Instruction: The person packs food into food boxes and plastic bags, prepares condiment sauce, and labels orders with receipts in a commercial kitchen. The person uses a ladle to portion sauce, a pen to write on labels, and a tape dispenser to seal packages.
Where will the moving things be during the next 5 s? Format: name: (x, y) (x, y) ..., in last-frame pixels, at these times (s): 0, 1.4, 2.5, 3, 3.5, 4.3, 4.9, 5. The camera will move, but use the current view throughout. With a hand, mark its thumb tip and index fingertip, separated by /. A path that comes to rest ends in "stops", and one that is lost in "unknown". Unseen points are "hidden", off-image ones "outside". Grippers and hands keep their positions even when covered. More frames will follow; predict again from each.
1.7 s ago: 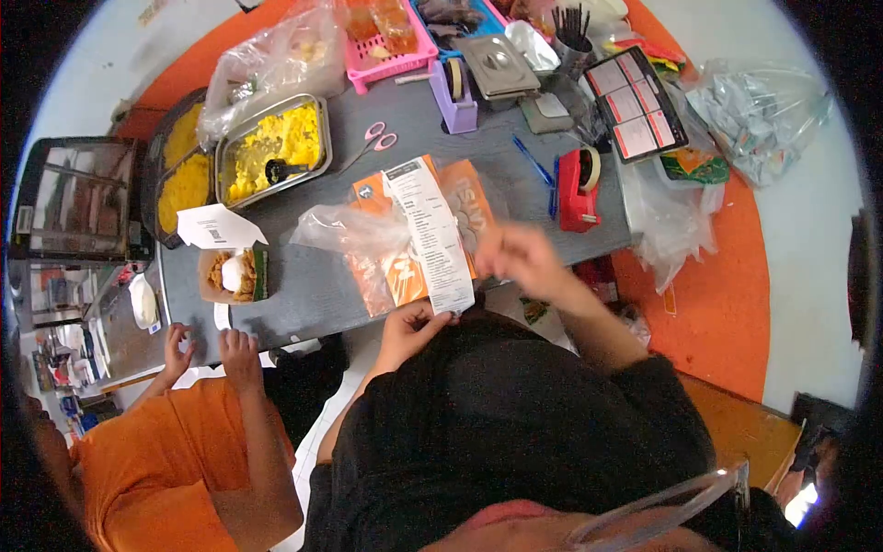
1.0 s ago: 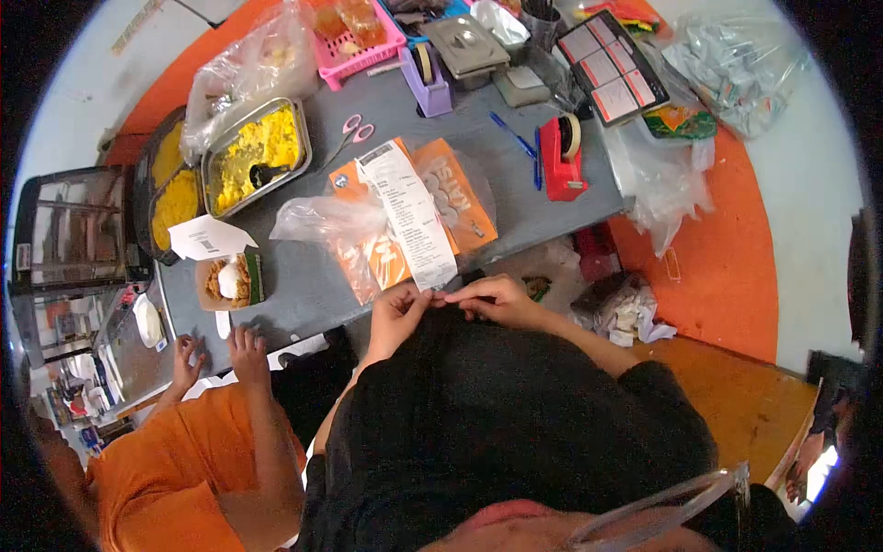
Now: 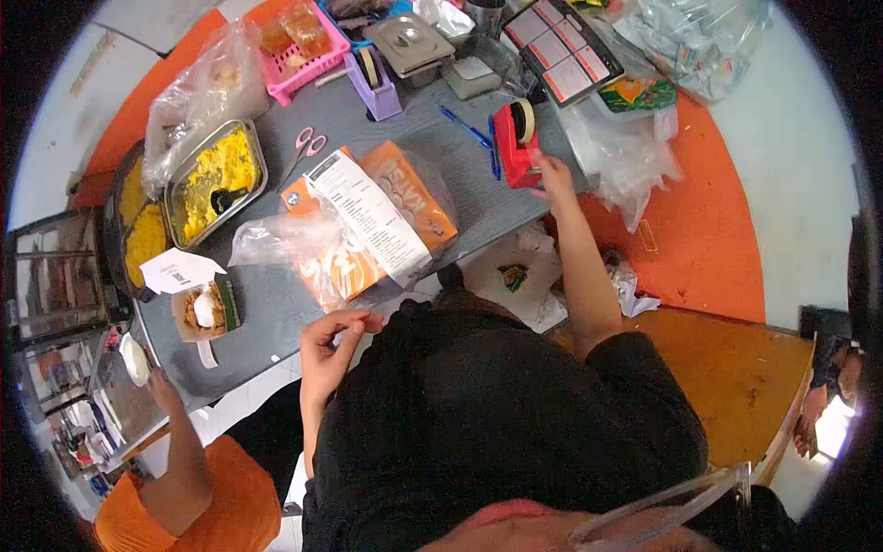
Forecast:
orange food boxes in clear plastic bag: (357, 228) (373, 223) (707, 383) (782, 484) (795, 458) hidden hidden hidden
long white receipt: (370, 217) (373, 215) (737, 428) hidden hidden hidden hidden hidden
left hand: (362, 324)/(368, 316) (360, 222)/(315, 183) (654, 377)/(684, 318) (785, 484)/(810, 456) (741, 409)/(747, 409) (197, 350)/(186, 355) (200, 372)/(188, 365) (191, 371)/(175, 359)
right hand: (535, 158)/(543, 154) (308, 180)/(309, 173) (682, 527)/(763, 459) (766, 531)/(770, 518) (752, 531)/(762, 525) (346, 323)/(330, 302) (237, 296)/(225, 285) (236, 308)/(220, 299)

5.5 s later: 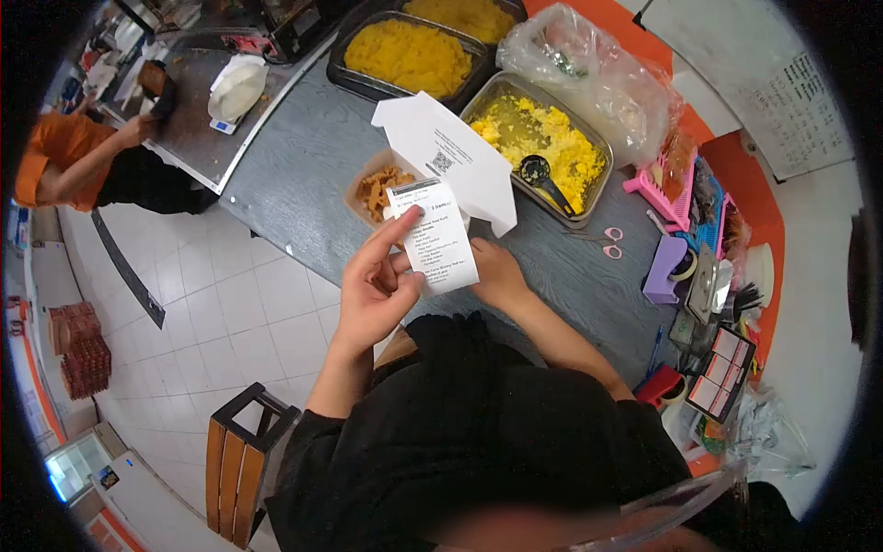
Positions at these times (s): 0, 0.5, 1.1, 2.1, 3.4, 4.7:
open takeaway box of chicken and rice: (408, 179) (463, 232) (462, 245) (450, 240) (504, 263) (504, 263)
short white receipt: (435, 236) (439, 280) (356, 353) outside (419, 132) (469, 278)
left hand: (415, 276)/(414, 210) (413, 292)/(416, 226) (392, 283)/(381, 236) outside/(573, 544) (427, 173)/(410, 160) (428, 274)/(435, 233)
right hand: (460, 264)/(461, 252) (495, 270)/(499, 259) (497, 281)/(502, 269) (502, 279)/(507, 274) (564, 55)/(561, 51) (543, 296)/(538, 285)

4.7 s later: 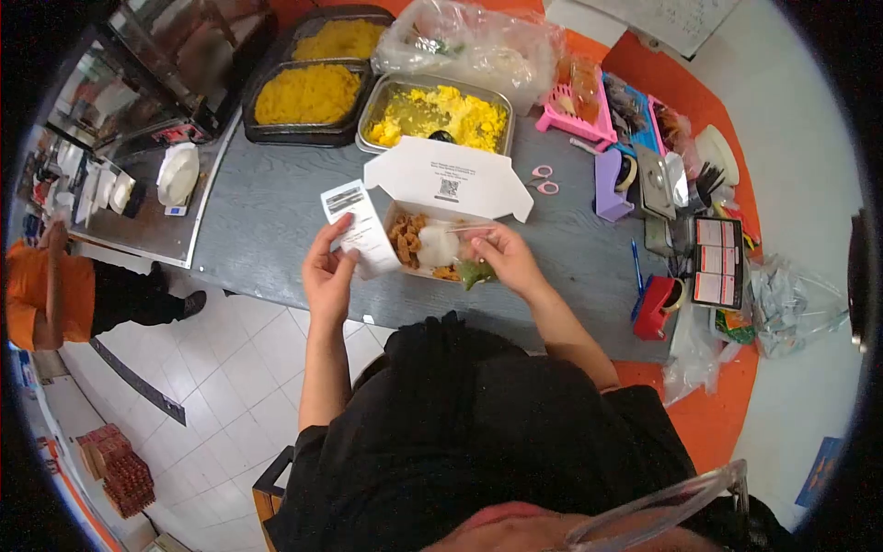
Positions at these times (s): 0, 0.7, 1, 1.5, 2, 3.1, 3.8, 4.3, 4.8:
short white receipt: (360, 229) (361, 241) (365, 244) (372, 246) (356, 257) (395, 283) stops
small packet of green sauce: (473, 262) (438, 256) (451, 259) stops
left hand: (353, 254)/(345, 218) (348, 286)/(338, 220) (356, 292)/(343, 222) (365, 289)/(355, 222) (360, 276)/(348, 246) (482, 277)/(469, 261) (485, 357)/(481, 348) (366, 338)/(358, 333) (235, 289)/(230, 282)
right hand: (475, 242)/(468, 235) (445, 263)/(444, 256) (488, 249)/(499, 233) (489, 263)/(507, 244) (509, 267)/(514, 256) (700, 242)/(700, 237) (670, 244)/(671, 237) (665, 195)/(667, 187) (474, 183)/(478, 166)

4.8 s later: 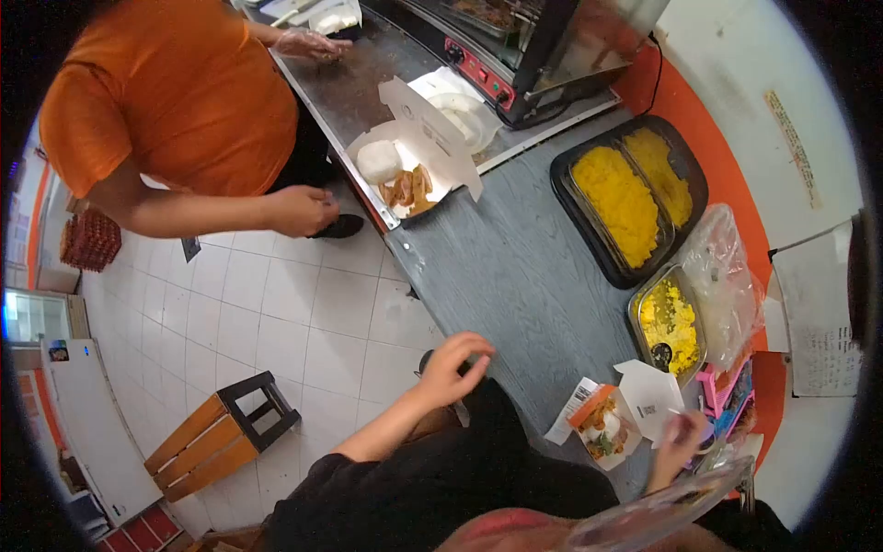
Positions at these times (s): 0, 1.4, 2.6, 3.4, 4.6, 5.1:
small clear plastic sauce bag: hidden (615, 521) (620, 542) (652, 543) (644, 499) (636, 500)
left hand: (482, 360)/(485, 351) (615, 528)/(614, 520) (616, 540)/(618, 537) (650, 543)/(655, 537) (646, 499)/(650, 489) (640, 503)/(640, 488)
right hand: (677, 439)/(687, 431) (616, 520)/(617, 517) (622, 549)/(622, 544) (644, 551)/(649, 549) (717, 457)/(725, 452) (710, 454)/(710, 447)

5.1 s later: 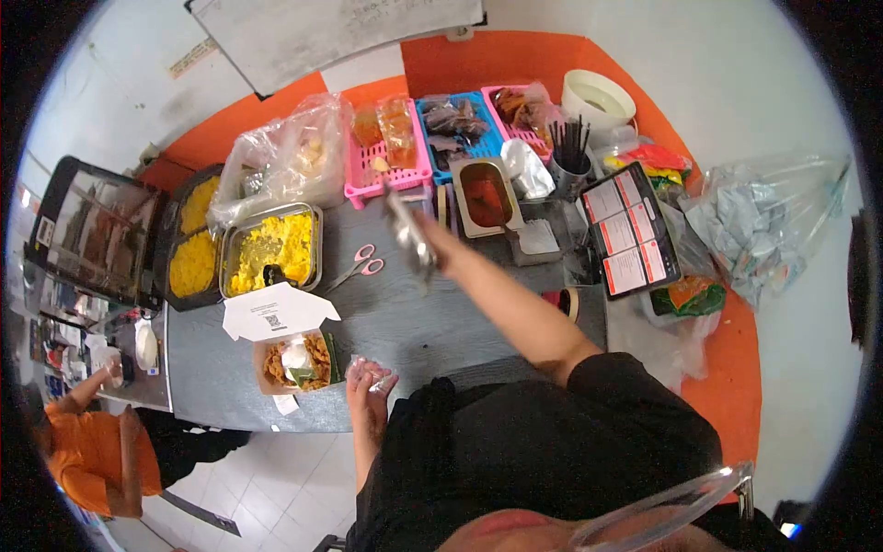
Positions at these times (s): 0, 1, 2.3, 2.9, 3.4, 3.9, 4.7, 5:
small clear plastic sauce bag: (370, 374) (386, 378) (392, 373) (394, 366) (423, 308) (459, 229) (485, 195) (482, 193)
rectangular steel lid: (410, 237) (362, 304) stops
black sauce ladle: hidden (491, 185) (514, 192) (502, 192) (516, 190) (520, 195) (536, 167) (537, 151)
left hand: (367, 374)/(363, 360) (380, 372)/(376, 359) (385, 367)/(380, 355) (390, 363)/(385, 350) (434, 313)/(426, 298) (470, 244)/(454, 232) (494, 207)/(478, 197) (494, 198)/(482, 193)
right hand: (408, 219)/(399, 216) (503, 172)/(505, 171) (507, 189)/(511, 185) (499, 189)/(498, 180) (532, 166)/(529, 165) (550, 171)/(548, 174) (574, 141)/(570, 145) (551, 140)/(549, 138)

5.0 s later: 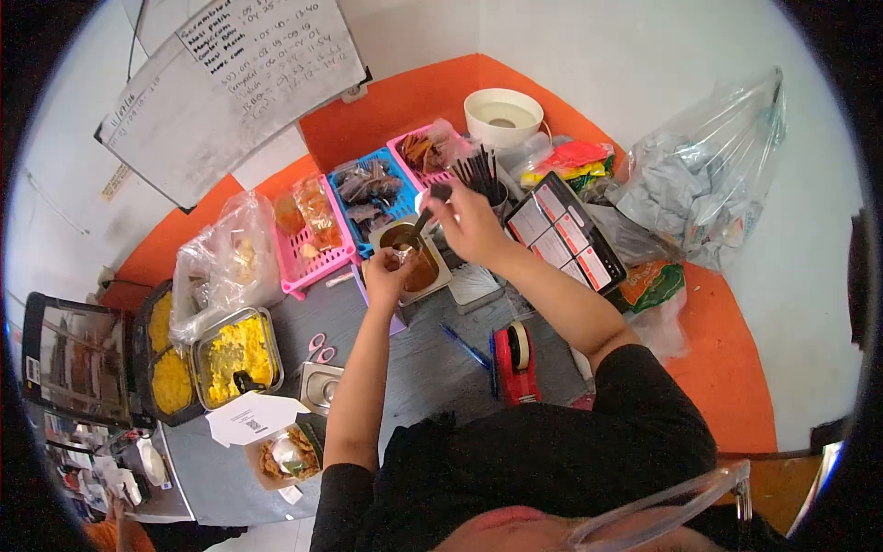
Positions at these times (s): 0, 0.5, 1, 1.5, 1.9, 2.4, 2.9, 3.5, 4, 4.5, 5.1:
small clear plastic sauce bag: (402, 259) (386, 263) (370, 274) (384, 266) (391, 260) (388, 264) (382, 312) (395, 403) (378, 420) (379, 444) (380, 456)
black sauce ladle: (424, 218) (443, 219) (437, 251) (452, 215) (442, 224) (448, 222) (418, 274) (430, 318) stops
left hand: (414, 261)/(402, 259) (393, 265)/(383, 261) (382, 270)/(374, 269) (392, 266)/(382, 262) (399, 260)/(389, 257) (396, 263)/(386, 256) (385, 311)/(375, 298) (396, 416)/(387, 392) (375, 426)/(364, 410) (377, 433)/(374, 426) (356, 453)/(360, 448)
right hand: (438, 198)/(437, 195) (472, 202)/(469, 197) (457, 222)/(458, 220) (500, 188)/(496, 188) (479, 208)/(475, 200) (494, 206)/(488, 200) (427, 284)/(428, 261) (410, 389)/(407, 391) (394, 410)/(397, 403) (379, 435)/(377, 428) (374, 439)/(367, 436)

